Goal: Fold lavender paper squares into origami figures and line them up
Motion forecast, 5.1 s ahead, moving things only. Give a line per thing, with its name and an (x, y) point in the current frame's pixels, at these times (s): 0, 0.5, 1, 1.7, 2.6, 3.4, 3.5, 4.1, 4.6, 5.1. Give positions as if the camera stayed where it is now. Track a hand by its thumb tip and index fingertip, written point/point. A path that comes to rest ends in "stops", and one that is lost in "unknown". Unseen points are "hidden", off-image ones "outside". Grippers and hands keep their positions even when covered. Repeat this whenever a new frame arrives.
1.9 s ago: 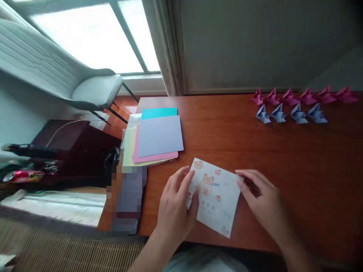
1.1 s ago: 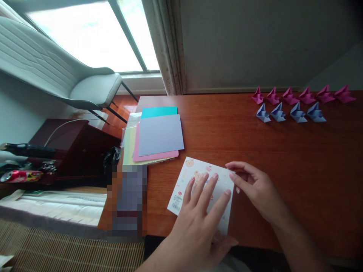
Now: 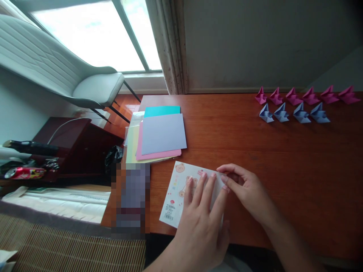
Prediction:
white bear-print paper pack cover: (195, 199) (192, 201) (187, 204) (181, 215) (137, 193) stops
lavender paper square: (163, 133) (163, 133) (163, 133) (173, 136) (176, 138) (229, 167) (230, 168) (231, 179) (233, 182) (230, 181)
left hand: (217, 221)/(227, 188) (214, 221)/(224, 188) (208, 218)/(215, 190) (190, 246)/(206, 235) (151, 226)/(157, 201) (229, 194)/(233, 181) (222, 190)/(231, 183) (214, 187)/(220, 173) (226, 212)/(239, 194) (241, 219)/(243, 192)
right hand: (220, 175)/(217, 173) (216, 176)/(213, 172) (194, 149)/(184, 142) (192, 145)/(191, 153) (193, 149)/(188, 151) (255, 187)/(245, 186) (254, 186)/(245, 184) (253, 186)/(252, 171) (251, 184)/(248, 171) (251, 177)/(248, 166)

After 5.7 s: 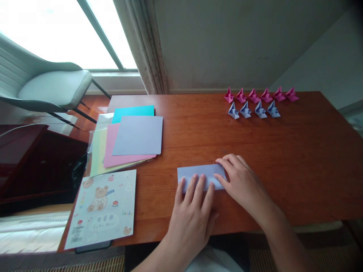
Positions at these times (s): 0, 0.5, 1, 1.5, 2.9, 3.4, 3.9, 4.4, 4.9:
lavender paper square: (202, 178) (206, 183) (211, 193) (208, 190) (209, 188) (209, 189) stops
right hand: (218, 173)/(215, 162) (222, 174)/(222, 177) (231, 184)/(232, 182) (228, 180)/(229, 179) (231, 179)/(231, 179) stops

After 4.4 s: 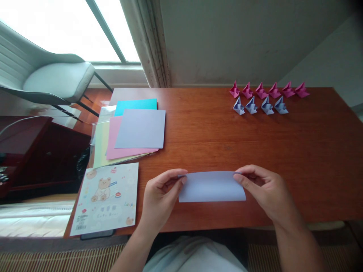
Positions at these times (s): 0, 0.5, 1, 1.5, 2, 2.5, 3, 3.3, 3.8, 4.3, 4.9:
lavender paper square: (212, 187) (210, 186) (210, 186) (210, 186) (203, 179) (203, 178) (205, 177) (203, 176) stops
left hand: (186, 179)/(187, 174) (185, 180)/(185, 175) (185, 179)/(185, 174) (185, 178)/(185, 172) (179, 172)/(183, 173) (180, 170)/(182, 170) (180, 171)/(190, 170) (184, 173)/(195, 173) (192, 175)/(199, 176) (197, 200)/(201, 180) (205, 234)/(202, 184)
right hand: (234, 176)/(235, 178) (233, 176)/(234, 177) (233, 176)/(234, 177) (233, 176)/(234, 177) (223, 169)/(223, 173) (222, 168)/(222, 172) (222, 167)/(218, 165) (216, 170)/(209, 174) (211, 172)/(208, 181) (218, 196)/(204, 182) (216, 208)/(204, 185)

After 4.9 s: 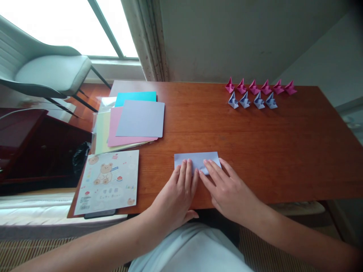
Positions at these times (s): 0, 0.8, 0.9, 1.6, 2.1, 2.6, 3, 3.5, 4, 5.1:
lavender paper square: (197, 164) (197, 164) (196, 164) (197, 165) (197, 164) (197, 164) (196, 163) (195, 163) (196, 163) (204, 170)
left hand: (199, 214)/(197, 170) (197, 214)/(201, 171) (197, 214)/(202, 172) (179, 214)/(176, 179) (199, 207)/(191, 176) (200, 204)/(191, 175) (193, 192)/(191, 174) (197, 178)/(202, 171) (191, 173)/(197, 173) (196, 165)/(195, 168)
right hand: (210, 192)/(199, 171) (223, 187)/(214, 169) (215, 189)/(205, 171) (214, 186)/(204, 171) (205, 191)/(195, 175) (220, 193)/(214, 174) (212, 180)/(205, 166) (206, 176)/(201, 167) (213, 171)/(206, 166) (213, 167)/(207, 168)

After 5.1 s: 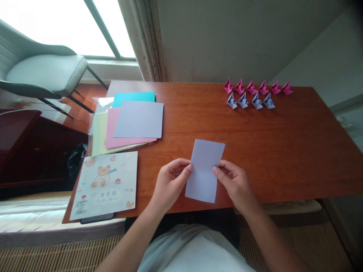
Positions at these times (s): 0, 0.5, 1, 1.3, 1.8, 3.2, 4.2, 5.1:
lavender paper square: (204, 171) (205, 174) (206, 177) (209, 184) (207, 188) (206, 185) stops
left hand: (196, 166)/(195, 169) (196, 167)/(194, 170) (200, 172)/(197, 175) (203, 176)/(201, 178) (191, 166)/(204, 175) (203, 177)/(200, 180) stops
right hand: (213, 168)/(207, 169) (212, 169)/(207, 171) (214, 172)/(206, 170) (211, 178)/(201, 173) (220, 182)/(207, 174) (213, 175)/(213, 178) (212, 175)/(208, 180) (211, 175)/(208, 179)

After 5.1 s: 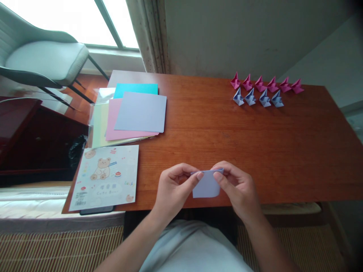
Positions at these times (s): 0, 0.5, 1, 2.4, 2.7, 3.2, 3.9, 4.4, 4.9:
lavender paper square: (206, 184) (206, 183) (204, 181) (200, 168) (207, 174) (202, 175) (202, 173) (201, 172) (206, 169)
left hand: (204, 174)/(200, 179) (201, 173)/(200, 175) (199, 170)/(198, 172) (193, 158)/(191, 159) (202, 164)/(199, 166) (194, 166)/(192, 170) (191, 167)/(190, 172) (198, 172)/(195, 178) (193, 172)/(190, 177)
right hand: (215, 173)/(211, 176) (216, 169)/(213, 172) (215, 166)/(212, 170) (213, 171)/(215, 181) (218, 160)/(214, 167) (212, 169)/(213, 181) (214, 167)/(211, 175) (195, 187)/(207, 155) (219, 168)/(213, 159)

